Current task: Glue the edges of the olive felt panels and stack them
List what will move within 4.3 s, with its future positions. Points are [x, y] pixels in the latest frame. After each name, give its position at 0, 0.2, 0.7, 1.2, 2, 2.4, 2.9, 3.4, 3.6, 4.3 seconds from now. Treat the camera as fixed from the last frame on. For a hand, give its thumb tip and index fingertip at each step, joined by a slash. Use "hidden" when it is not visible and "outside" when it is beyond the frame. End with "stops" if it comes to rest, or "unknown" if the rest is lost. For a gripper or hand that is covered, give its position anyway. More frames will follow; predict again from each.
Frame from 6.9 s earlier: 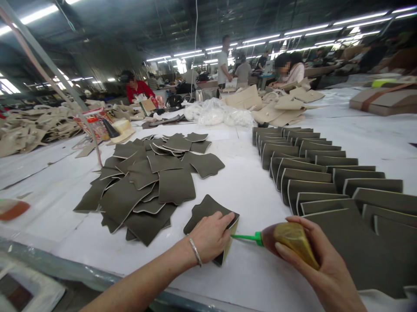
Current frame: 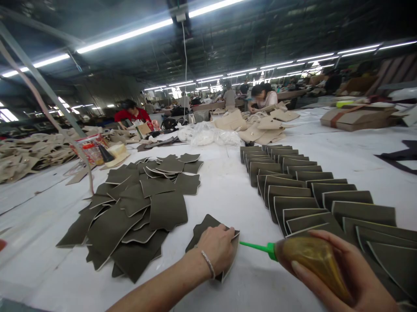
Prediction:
amber glue bottle with green nozzle: [309, 263] [289, 254] [283, 252] [287, 249] [286, 260] [281, 276] [286, 272] [285, 278] [289, 265] [290, 255]
right hand: [298, 257]/[310, 235] [279, 252]/[290, 229] [271, 249]/[280, 229] [276, 248]/[286, 229] [279, 259]/[285, 238] [277, 265]/[281, 245] [277, 269]/[284, 248] [280, 268]/[285, 246] [280, 267]/[287, 245] [281, 251]/[291, 235]

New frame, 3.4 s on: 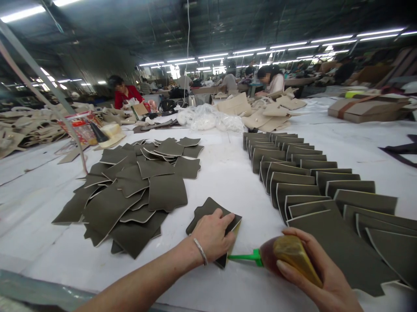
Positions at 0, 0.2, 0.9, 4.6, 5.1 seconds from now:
amber glue bottle with green nozzle: [287, 259] [293, 247] [296, 239] hidden hidden
olive felt panel: [213, 228] [214, 227] [213, 227] [232, 142] [232, 142]
olive felt panel: [192, 152] [192, 152] [192, 152] [197, 146] [203, 171]
left hand: [232, 231]/[235, 217] [232, 231]/[236, 217] [232, 230]/[237, 217] [203, 154]/[200, 151] unknown
right hand: [285, 250]/[288, 230] [284, 250]/[291, 229] [287, 234]/[297, 220] unknown

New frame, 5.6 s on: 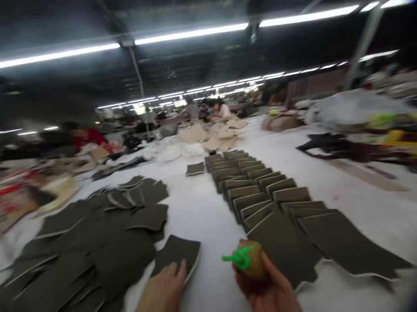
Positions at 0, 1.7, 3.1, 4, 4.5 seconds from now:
amber glue bottle with green nozzle: [250, 262] hidden [228, 255] [228, 269] [228, 256]
olive felt panel: [176, 258] [169, 276] stops
left hand: [174, 298]/[184, 270] [181, 278]/[194, 253] [183, 281]/[190, 258] stops

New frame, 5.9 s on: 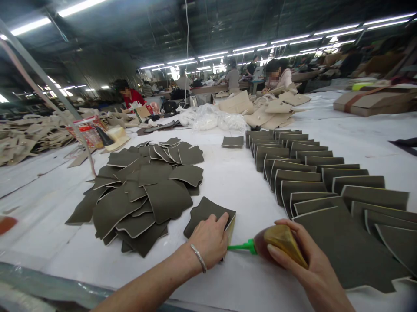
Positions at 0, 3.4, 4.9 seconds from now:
olive felt panel: [210, 223] [237, 140] [234, 138]
left hand: [224, 230]/[227, 215] [231, 149]/[230, 142] [233, 145]/[228, 143]

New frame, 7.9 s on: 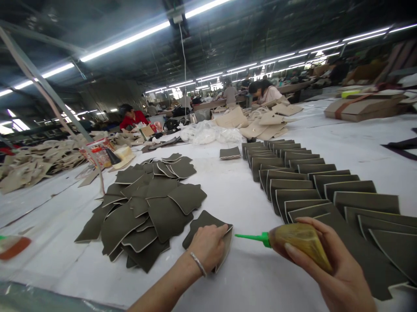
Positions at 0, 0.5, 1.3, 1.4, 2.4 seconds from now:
amber glue bottle with green nozzle: [297, 245] [270, 236] [276, 237] [275, 240] [274, 253]
right hand: [292, 241]/[298, 222] [260, 236]/[269, 217] [267, 234]/[276, 219] [267, 235]/[275, 220] [265, 251]/[271, 234]

